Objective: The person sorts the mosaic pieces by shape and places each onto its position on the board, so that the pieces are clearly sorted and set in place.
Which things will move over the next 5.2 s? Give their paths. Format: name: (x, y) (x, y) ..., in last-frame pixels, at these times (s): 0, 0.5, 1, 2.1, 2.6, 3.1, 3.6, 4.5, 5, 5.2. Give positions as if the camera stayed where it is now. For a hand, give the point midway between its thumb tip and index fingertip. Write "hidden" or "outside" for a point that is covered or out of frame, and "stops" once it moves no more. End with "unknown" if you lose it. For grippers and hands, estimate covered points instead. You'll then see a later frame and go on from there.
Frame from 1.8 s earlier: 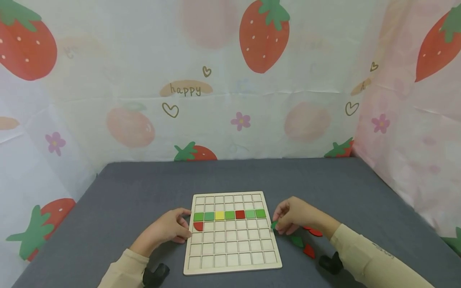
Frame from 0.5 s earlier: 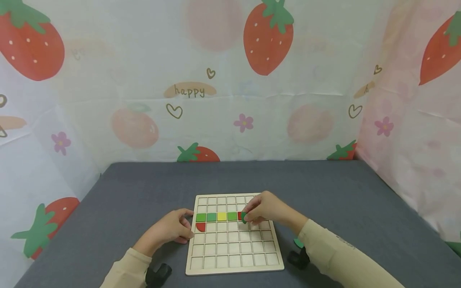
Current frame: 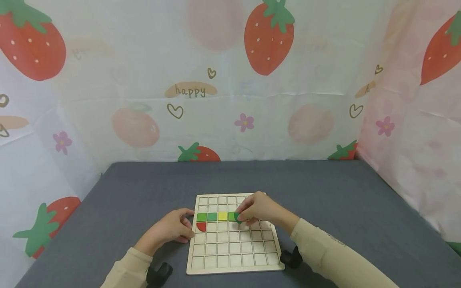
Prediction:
green quarter-circle piece: (237, 217) (233, 217) (228, 221) (219, 221) (215, 222) (212, 225) stops
right hand: (234, 212) (229, 212) (224, 214) (217, 214) (214, 215) (211, 216) (212, 218) (220, 212) (247, 207) (257, 208)

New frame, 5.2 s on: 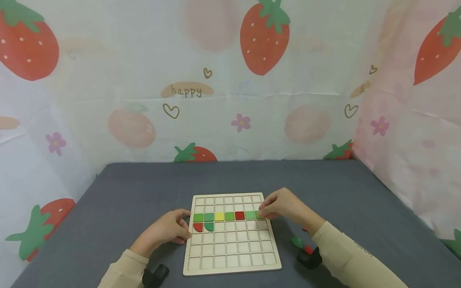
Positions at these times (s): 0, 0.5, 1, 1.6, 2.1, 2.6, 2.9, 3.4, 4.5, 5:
green quarter-circle piece: (297, 242) (297, 242) (297, 242) (296, 243) (297, 243) (297, 243) (295, 242) (283, 230) (241, 222) (230, 221)
right hand: (254, 208) (272, 215) (283, 223) (288, 229) (291, 234) (291, 237) (290, 234) (278, 222) (240, 214) (229, 214)

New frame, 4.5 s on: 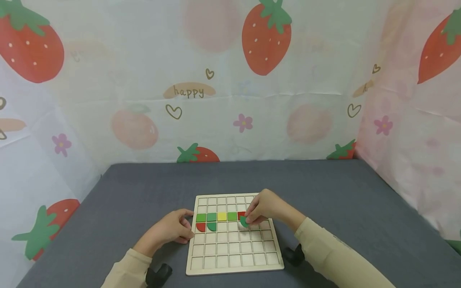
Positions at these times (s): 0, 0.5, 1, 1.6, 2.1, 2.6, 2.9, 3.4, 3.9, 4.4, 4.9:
green quarter-circle piece: (244, 222) (233, 221) (225, 224) stops
right hand: (242, 214) (231, 214) (224, 215) (222, 218) (223, 219) (233, 208) (248, 204) (270, 204) (287, 210) (299, 216) (304, 222)

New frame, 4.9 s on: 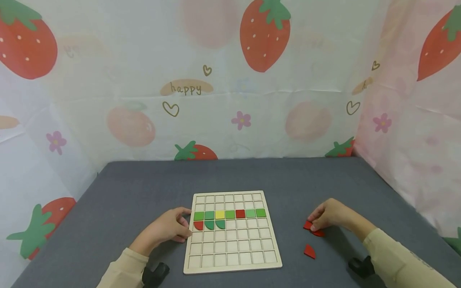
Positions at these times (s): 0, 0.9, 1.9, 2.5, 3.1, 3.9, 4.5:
red quarter-circle piece: (308, 226) (303, 224) (254, 219) (239, 222) (233, 223) stops
right hand: (302, 220) (296, 217) (252, 212) (238, 214) (231, 215) (232, 216) (258, 207)

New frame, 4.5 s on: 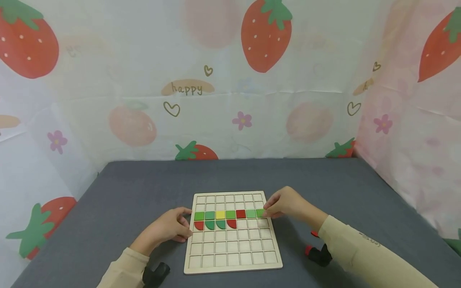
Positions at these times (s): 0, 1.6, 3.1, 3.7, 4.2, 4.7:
red quarter-circle piece: (315, 234) (318, 234) (298, 227) (273, 223) (260, 223) (247, 224)
right hand: (258, 208) (307, 223) (292, 220) (270, 215) (256, 215) (245, 215)

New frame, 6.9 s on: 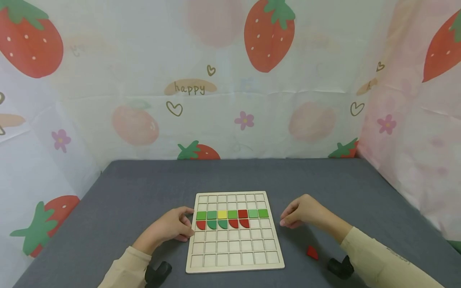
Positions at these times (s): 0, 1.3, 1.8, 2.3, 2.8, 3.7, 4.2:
red quarter-circle piece: (312, 253) (312, 253) (312, 255) (302, 252) (289, 248) (272, 233) (263, 226)
right hand: (274, 217) (303, 241) (303, 245) (293, 240) (279, 235) (264, 225) (258, 218)

